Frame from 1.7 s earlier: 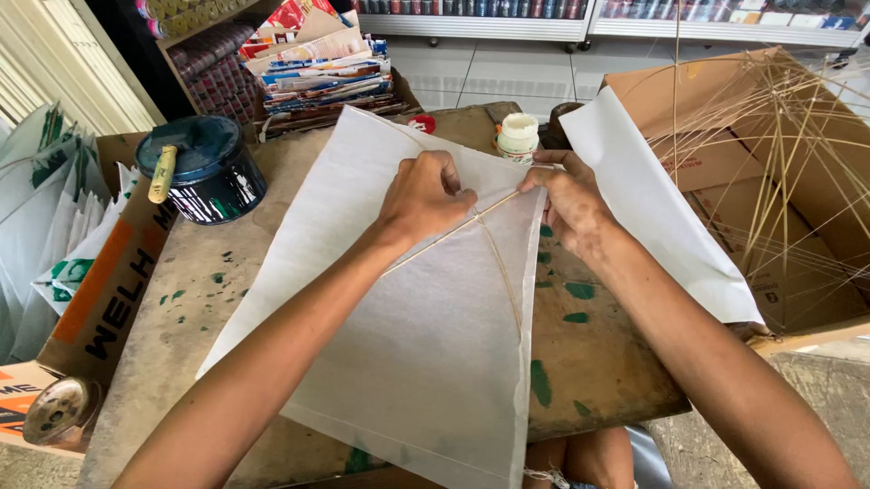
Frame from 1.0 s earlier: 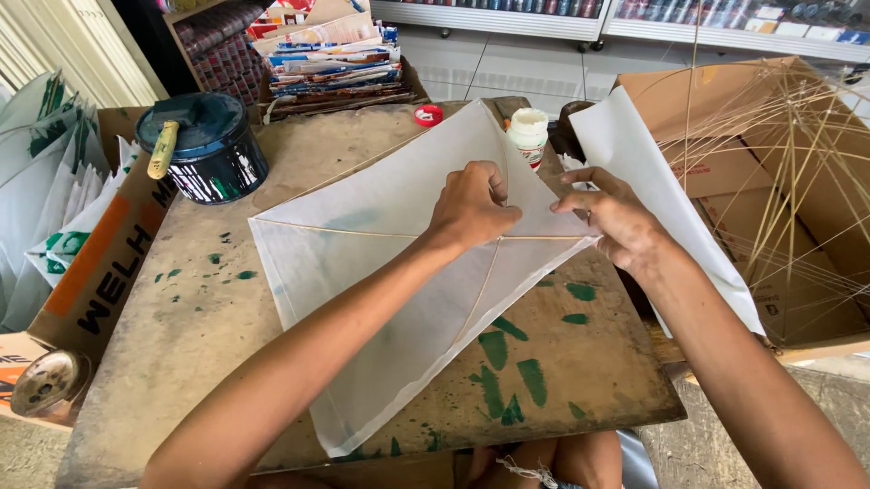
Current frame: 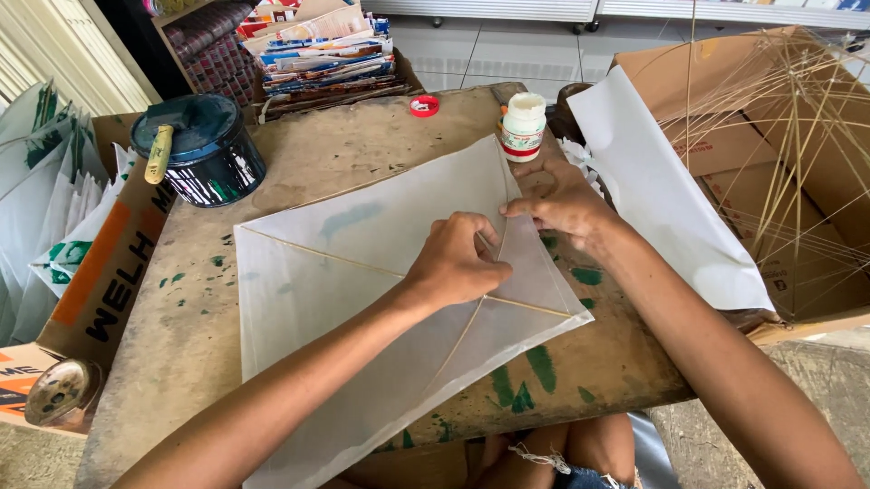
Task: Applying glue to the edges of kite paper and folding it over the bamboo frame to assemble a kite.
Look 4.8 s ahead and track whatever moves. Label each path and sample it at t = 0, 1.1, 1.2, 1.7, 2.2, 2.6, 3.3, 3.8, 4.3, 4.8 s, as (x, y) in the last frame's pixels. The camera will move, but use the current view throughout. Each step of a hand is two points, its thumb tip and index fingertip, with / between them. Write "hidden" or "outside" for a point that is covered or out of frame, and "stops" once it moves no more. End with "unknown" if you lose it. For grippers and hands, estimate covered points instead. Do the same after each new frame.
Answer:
left hand: (502, 272)/(495, 250) (501, 280)/(499, 259) (498, 278)/(497, 257) (499, 280)/(491, 258) (491, 265)/(491, 247) (495, 266)/(493, 247) (498, 223)/(493, 195) (510, 225)/(496, 158) (507, 223)/(493, 161) (471, 183)/(480, 151)
right hand: (504, 211)/(518, 175) (511, 216)/(510, 188) (507, 215)/(512, 188) (502, 205)/(511, 184) (509, 198)/(510, 183) (512, 201)/(511, 184) (511, 204)/(512, 185) (510, 207)/(511, 169) (517, 187)/(521, 161) (506, 148)/(555, 103)

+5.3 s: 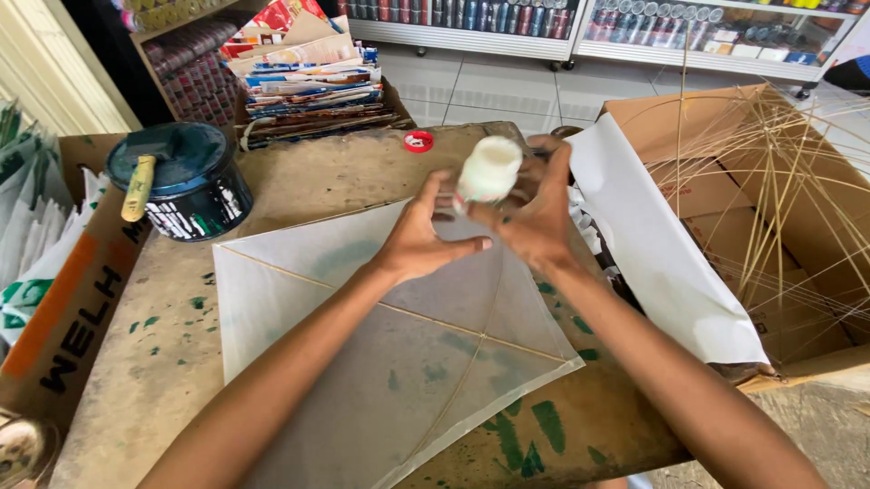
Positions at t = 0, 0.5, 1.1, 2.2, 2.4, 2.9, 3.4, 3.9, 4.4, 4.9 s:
white glue jar with red label: (487, 175) (422, 235) (426, 257) (431, 263) (431, 262) (432, 264) (433, 263) (432, 263) (431, 262) (427, 255)
left hand: (483, 247)/(461, 175) (434, 264)/(428, 221) (423, 276)/(433, 229) (415, 279)/(435, 233) (416, 280)/(436, 234) (420, 279)/(438, 234) (426, 280)/(437, 234) (426, 277)/(438, 233) (422, 282)/(437, 233) (417, 278)/(433, 229)
right hand: (464, 206)/(530, 138) (417, 266)/(460, 198) (421, 274)/(431, 253) (413, 276)/(431, 272) (414, 276)/(433, 274) (413, 279)/(439, 280) (412, 279)/(439, 282) (413, 280)/(439, 283) (413, 281)/(438, 280) (417, 277)/(427, 255)

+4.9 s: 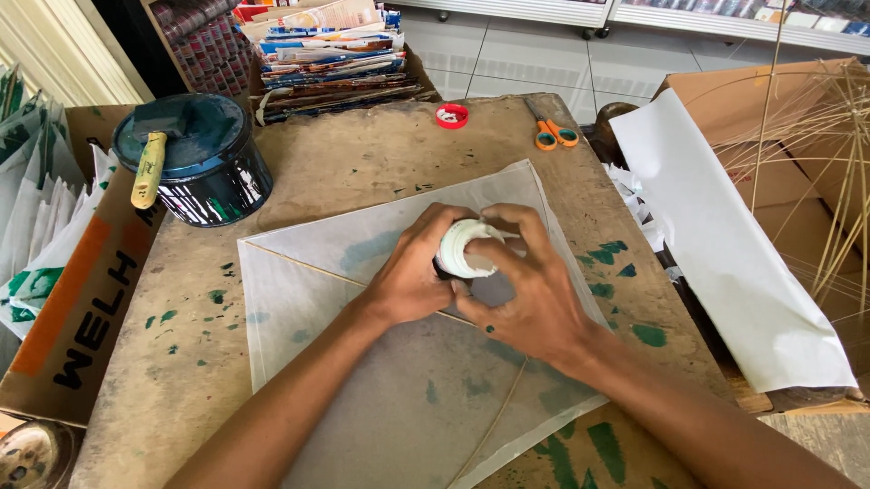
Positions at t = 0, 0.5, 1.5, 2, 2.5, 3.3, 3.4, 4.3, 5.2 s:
white glue jar with red label: (466, 250) (445, 221) (453, 121) (459, 132) stops
left hand: (455, 276)/(476, 222) (468, 254)/(443, 208) (481, 152)/(448, 120) (488, 161)/(454, 131) (525, 192)/(536, 173) (524, 196)/(531, 186) stops
right hand: (460, 278)/(472, 254) (486, 259)/(512, 204) (494, 268)/(539, 193) (492, 266)/(531, 192) (537, 226)/(571, 168) (559, 181)/(537, 163) (557, 183)/(536, 163) (550, 180)/(529, 161) (554, 183)/(536, 167)

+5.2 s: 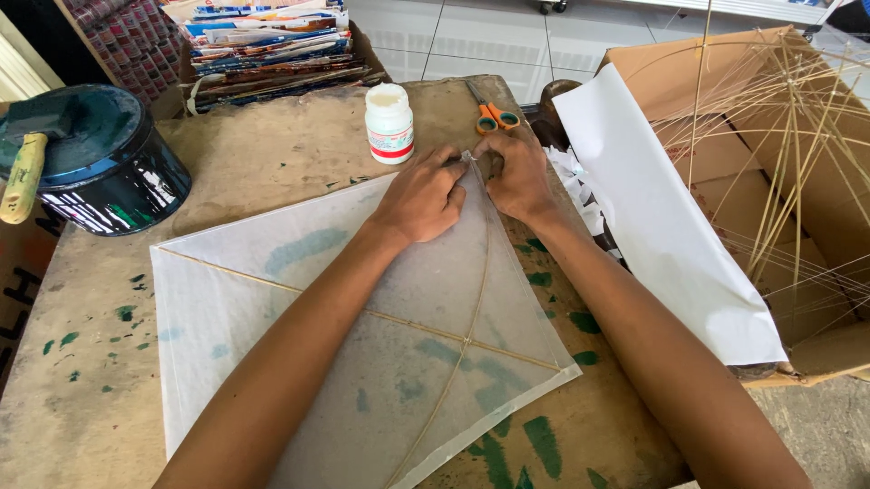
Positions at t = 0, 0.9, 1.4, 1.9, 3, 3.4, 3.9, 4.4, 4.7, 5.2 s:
left hand: (461, 186)/(468, 173) (466, 190)/(468, 174) (476, 195)/(466, 174) (476, 196)/(471, 173) (485, 213)/(475, 172) (485, 214)/(472, 147) (485, 215)/(467, 145) (485, 215)/(466, 152) stops
right hand: (497, 168)/(476, 152) (508, 193)/(485, 170) (509, 199)/(482, 167) (511, 193)/(483, 169) (508, 197)/(485, 176) (507, 203)/(482, 176) (505, 203)/(477, 170) (502, 205)/(477, 170) (496, 204)/(478, 174) (497, 201)/(477, 179)

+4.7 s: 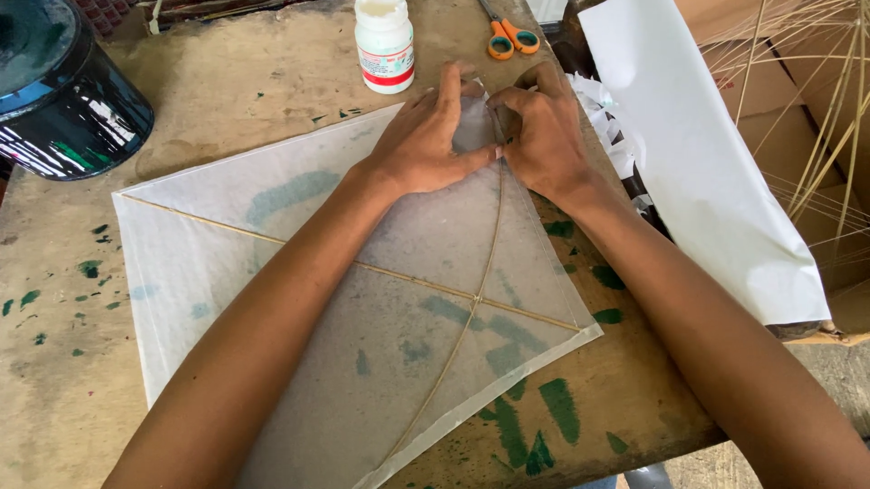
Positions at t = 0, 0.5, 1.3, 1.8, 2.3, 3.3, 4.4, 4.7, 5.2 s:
right hand: (509, 143)/(490, 106) (511, 139)/(489, 113) (514, 139)/(494, 126) (521, 138)/(504, 138) (534, 128)/(498, 93) (513, 116)/(473, 85) (512, 116)/(489, 107) (516, 111)/(484, 94) (506, 111)/(474, 83)

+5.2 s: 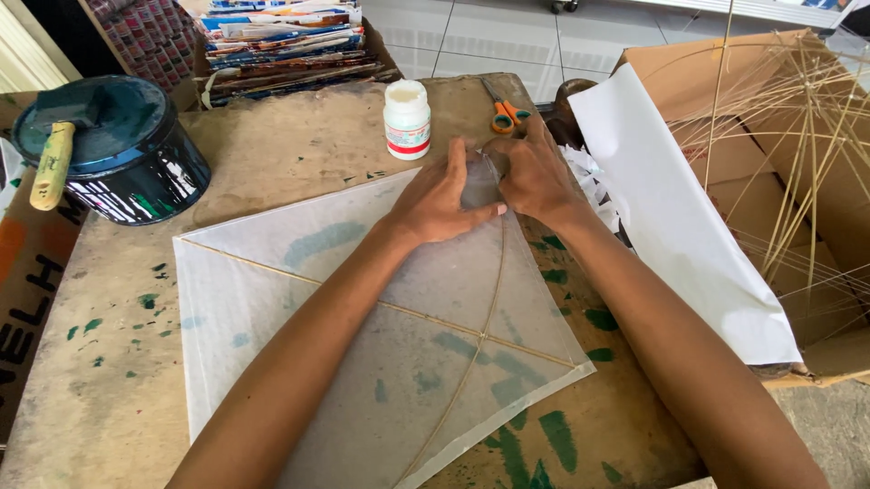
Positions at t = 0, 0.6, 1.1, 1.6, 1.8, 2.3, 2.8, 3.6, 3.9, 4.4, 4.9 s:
white glue jar with red label: (406, 121) (406, 121) (406, 121) (406, 121) (406, 121) (406, 121) (400, 112) (426, 136) (429, 135) (425, 121) (398, 119)
left hand: (504, 211)/(474, 151) (505, 211)/(475, 151) (503, 211)/(476, 149) (504, 210)/(480, 156) (499, 205)/(483, 150) (434, 133)/(349, 109) (398, 147)/(375, 114) (441, 149)/(396, 129) (447, 151)/(401, 132) (436, 150)/(400, 112) (413, 147)/(363, 115)
right hand: (509, 176)/(482, 152) (508, 172)/(482, 149) (517, 172)/(490, 131) (535, 177)/(500, 178) (540, 167)/(514, 155) (428, 121)/(426, 80) (394, 139)/(398, 112) (404, 161)/(425, 151) (405, 162)/(416, 144) (434, 140)/(455, 92) (547, 227)/(520, 200)

